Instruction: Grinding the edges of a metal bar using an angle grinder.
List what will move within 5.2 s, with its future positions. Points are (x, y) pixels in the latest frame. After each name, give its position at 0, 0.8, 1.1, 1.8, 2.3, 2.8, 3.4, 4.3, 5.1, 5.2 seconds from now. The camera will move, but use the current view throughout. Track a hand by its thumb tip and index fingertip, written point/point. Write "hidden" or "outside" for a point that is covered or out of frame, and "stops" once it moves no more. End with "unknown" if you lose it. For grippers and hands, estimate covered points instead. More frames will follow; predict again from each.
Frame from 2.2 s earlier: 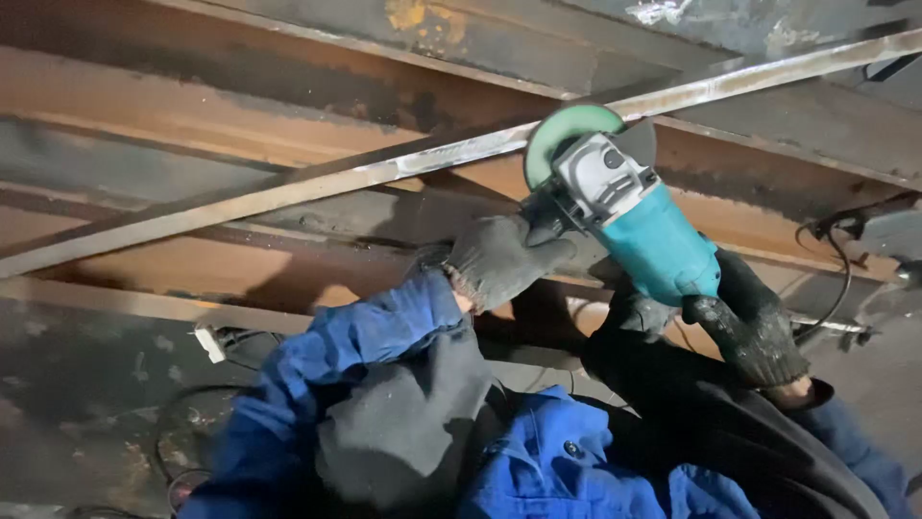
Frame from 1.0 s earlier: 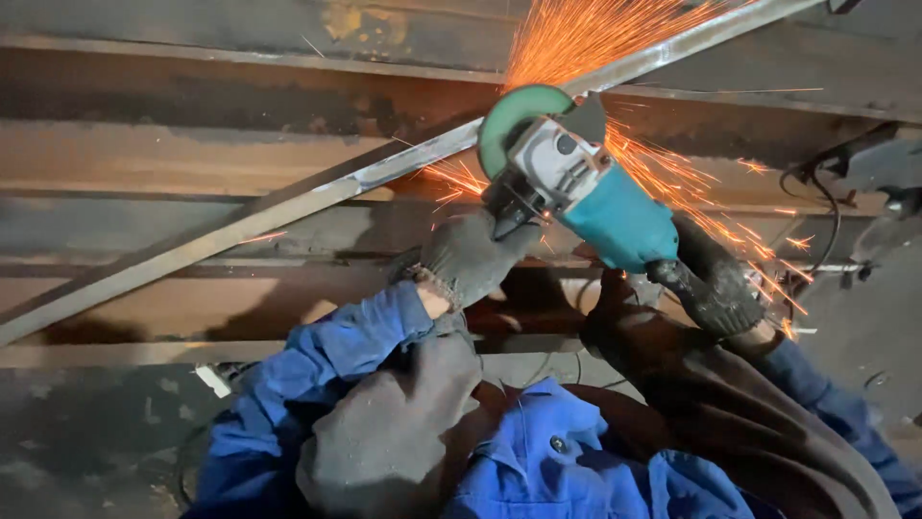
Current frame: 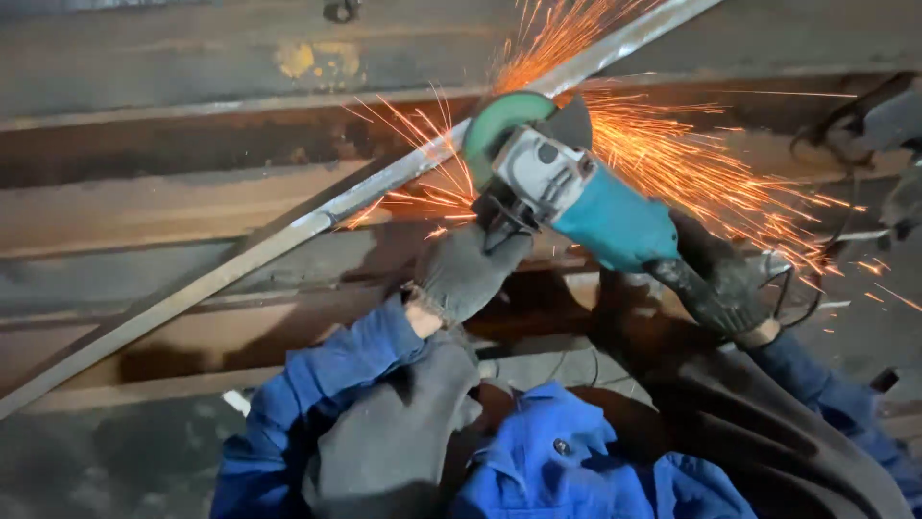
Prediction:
teal angle grinder: (586, 198) (630, 178) (578, 200) (612, 175) (570, 201) (579, 201) (602, 191) (652, 150) (636, 177) (670, 163)
left hand: (531, 237)/(519, 224) (567, 213)/(549, 200) (525, 246)/(518, 247) (555, 220)/(541, 190) (511, 247)/(499, 243) (527, 239)/(505, 237) (553, 221)/(515, 216) (572, 169)/(616, 140) (587, 192)/(546, 183) (576, 178)/(575, 141)
right hand: (659, 271)/(671, 217) (696, 258)/(692, 212) (654, 271)/(658, 215) (531, 133)/(535, 75) (667, 266)/(679, 211) (654, 272)/(662, 218) (661, 268)/(667, 220) (686, 239)/(703, 210) (682, 255)/(685, 208) (695, 246)/(699, 205)

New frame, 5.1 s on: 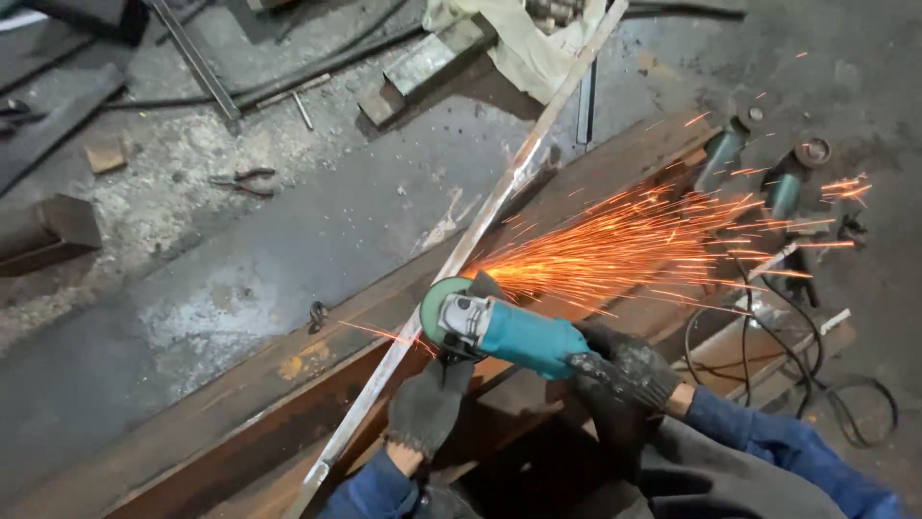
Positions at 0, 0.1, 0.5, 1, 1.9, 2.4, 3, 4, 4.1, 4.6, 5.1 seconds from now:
teal angle grinder: (504, 329) (513, 311) (519, 303) (518, 254) (529, 276) (528, 289) (534, 278) (520, 306) (504, 310) (444, 349) (398, 414)
left hand: (460, 357)/(449, 363) (442, 354)/(440, 332) (478, 294)/(487, 266) (416, 347)/(432, 309) (502, 405)/(510, 347) (411, 302)/(408, 286) (500, 362)/(469, 348) (478, 357)/(472, 365) (465, 370)/(461, 377) (418, 417)/(425, 424) (407, 481)/(415, 480)
right hand: (573, 361)/(571, 326) (577, 351)/(578, 320) (588, 339)/(594, 309) (582, 297)/(587, 270) (596, 323)/(604, 295) (590, 332)/(597, 299) (604, 318)/(610, 284) (598, 328)/(596, 300) (582, 327)/(577, 299) (509, 360)/(499, 323) (454, 409)/(428, 369)

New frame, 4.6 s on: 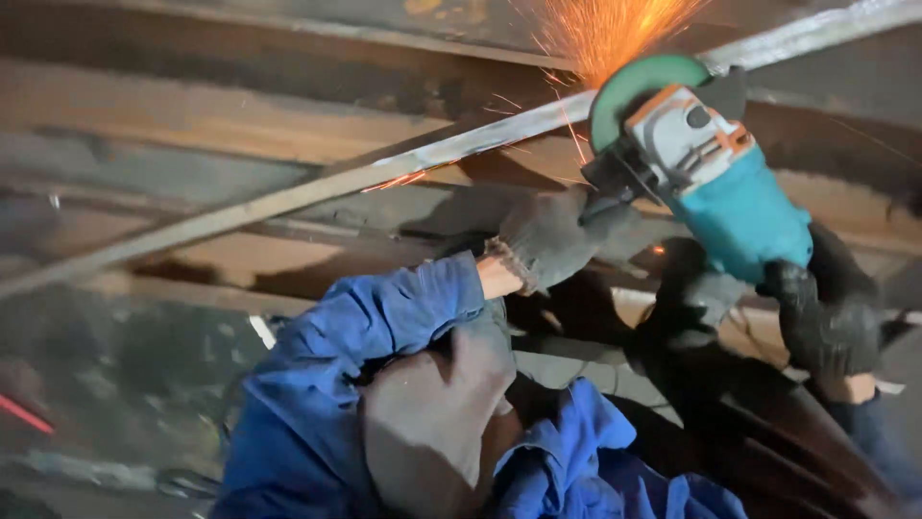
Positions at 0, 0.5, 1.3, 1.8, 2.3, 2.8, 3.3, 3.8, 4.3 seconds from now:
teal angle grinder: (713, 176) (592, 181) (636, 183) (570, 189) (547, 231) (566, 235) (654, 250) (702, 242) (742, 230)
left hand: (626, 215)/(593, 214) (530, 241)/(519, 239) (558, 248)/(553, 234) (506, 243)/(501, 238) (485, 264)/(474, 259) (502, 255)/(488, 240) (593, 240)/(552, 233) (644, 229)/(615, 212) (694, 213)/(651, 200)
right hand: (753, 264)/(774, 213) (678, 254)/(695, 184) (730, 262)/(742, 203) (649, 261)/(666, 196) (605, 306)/(635, 248) (613, 317)/(627, 272) (646, 349)/(682, 318) (697, 333)/(712, 303) (735, 325)/(738, 308)

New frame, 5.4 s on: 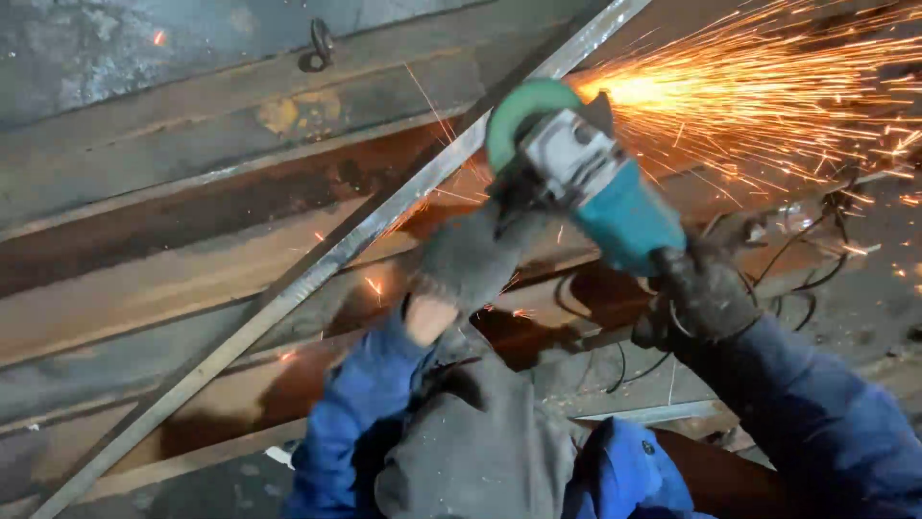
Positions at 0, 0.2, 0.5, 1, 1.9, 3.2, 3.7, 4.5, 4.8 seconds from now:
teal angle grinder: (598, 185) (570, 208) (582, 197) (607, 182) (634, 150) (704, 75) (683, 107) (740, 45) (754, 47)
left hand: (536, 221)/(508, 214) (512, 242)/(490, 226) (526, 234)/(501, 220) (543, 222)/(518, 219) (572, 205)/(543, 202) (674, 113)/(613, 121) (644, 149)/(597, 155) (697, 74)/(651, 73) (728, 72)/(671, 70)
right hand: (663, 250)/(659, 227) (641, 265)/(645, 227) (658, 285)/(663, 234) (679, 238)/(690, 198) (690, 222)/(695, 181) (767, 150)/(765, 123) (835, 151)/(813, 96) (804, 185)/(784, 151) (820, 166)/(801, 144)

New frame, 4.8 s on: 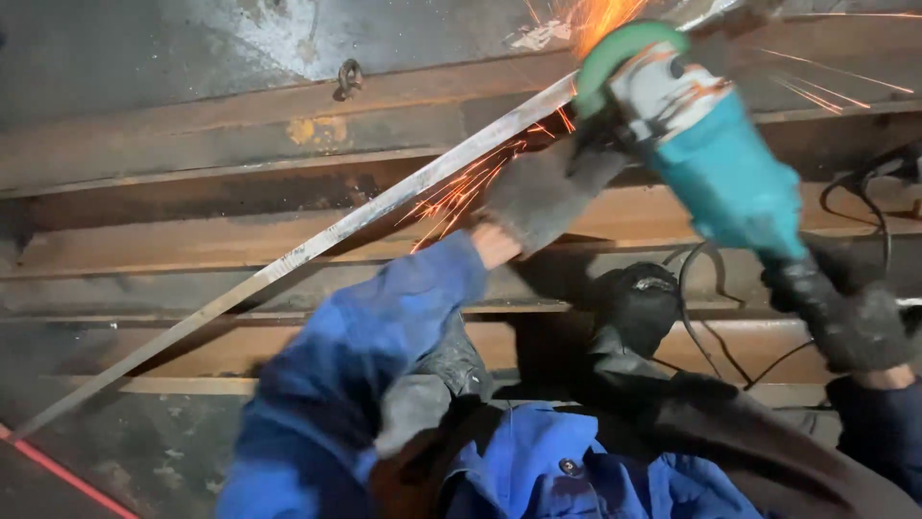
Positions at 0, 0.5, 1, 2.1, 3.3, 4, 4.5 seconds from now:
teal angle grinder: (699, 141) (685, 156) (584, 193) (756, 118) (740, 90) (784, 68) (773, 93)
left hand: (615, 162)/(597, 149) (606, 181)/(585, 164) (512, 221)/(486, 227) (678, 112)/(650, 99) (642, 100)/(621, 91) (690, 95)/(697, 62) (674, 101)/(631, 105)
right hand: (781, 274)/(776, 246) (774, 284)/(773, 255) (687, 303)/(690, 260) (792, 261)/(795, 251) (783, 228)/(788, 202) (804, 231)/(818, 194) (834, 226)/(834, 210)

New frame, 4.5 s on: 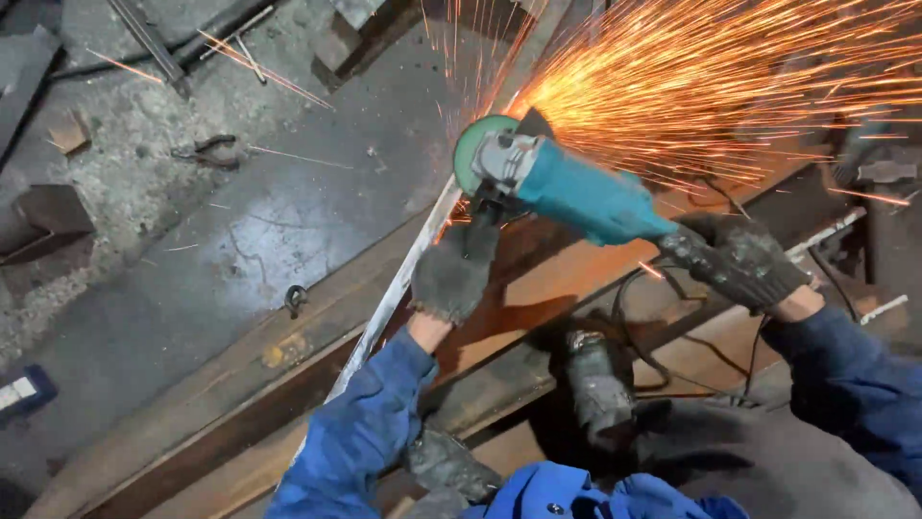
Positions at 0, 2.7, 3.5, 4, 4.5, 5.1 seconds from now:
teal angle grinder: (559, 185) (594, 115) (541, 197) (565, 163) (559, 162) (560, 187)
left hand: (490, 229)/(474, 239) (535, 170)/(524, 180) (488, 253)/(484, 251) (513, 220)/(505, 219) (506, 221)/(501, 232) (492, 257)/(487, 257)

